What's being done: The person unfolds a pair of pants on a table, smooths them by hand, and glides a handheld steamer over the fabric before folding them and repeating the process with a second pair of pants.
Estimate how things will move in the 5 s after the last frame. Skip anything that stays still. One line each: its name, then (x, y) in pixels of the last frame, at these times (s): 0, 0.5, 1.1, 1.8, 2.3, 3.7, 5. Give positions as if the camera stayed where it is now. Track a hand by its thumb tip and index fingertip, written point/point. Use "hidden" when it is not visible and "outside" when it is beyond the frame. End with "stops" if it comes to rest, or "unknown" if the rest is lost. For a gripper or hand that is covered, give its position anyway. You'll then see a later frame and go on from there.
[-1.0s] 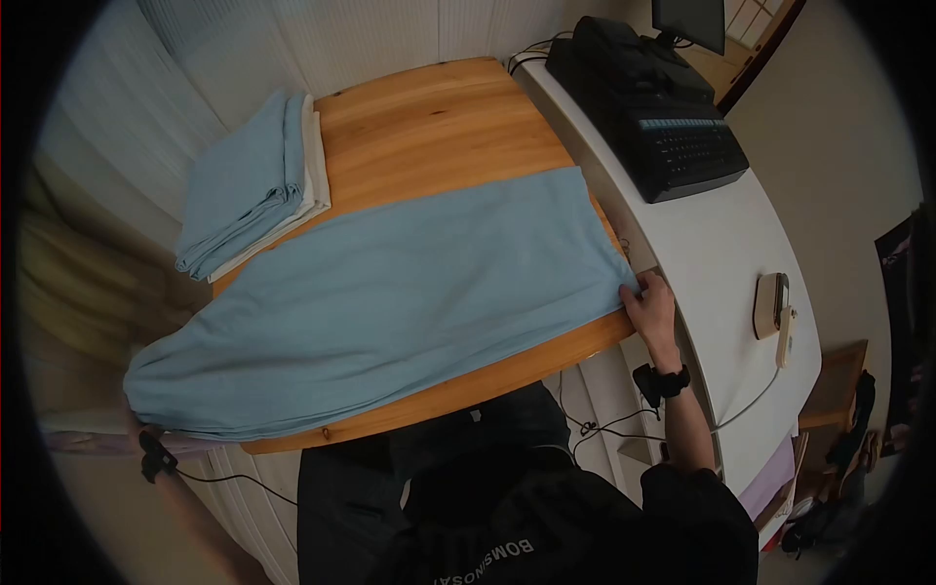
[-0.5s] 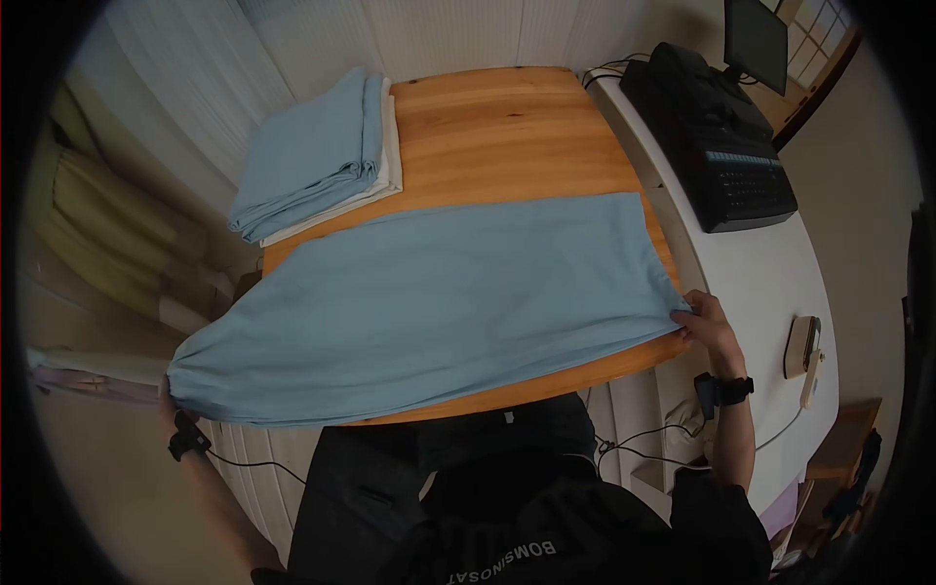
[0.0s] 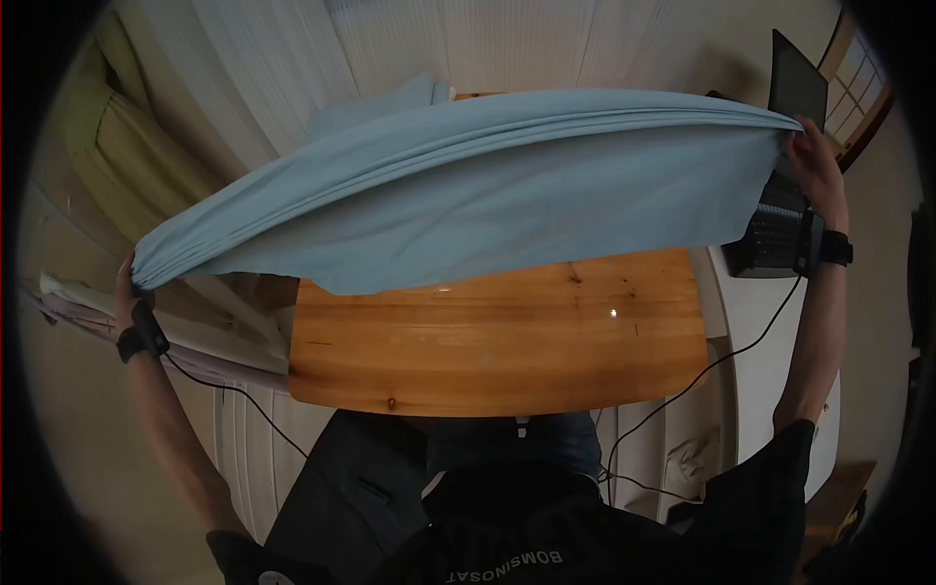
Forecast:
light blue pants: (475, 183) (448, 273) (445, 287) (522, 288) (510, 297) (438, 301) (414, 266)
left hand: (136, 258)/(137, 239) (188, 332)/(204, 331) (158, 296)/(170, 290) (423, 274)/(414, 256) (511, 332)/(515, 297) (355, 326)/(342, 311) (238, 234)/(255, 232)
right hand: (800, 118)/(794, 116) (718, 293)/(718, 291) (713, 320)/(713, 319) (715, 321)/(714, 321) (715, 319)/(719, 316) (373, 388)/(364, 360) (582, 125)/(571, 142)

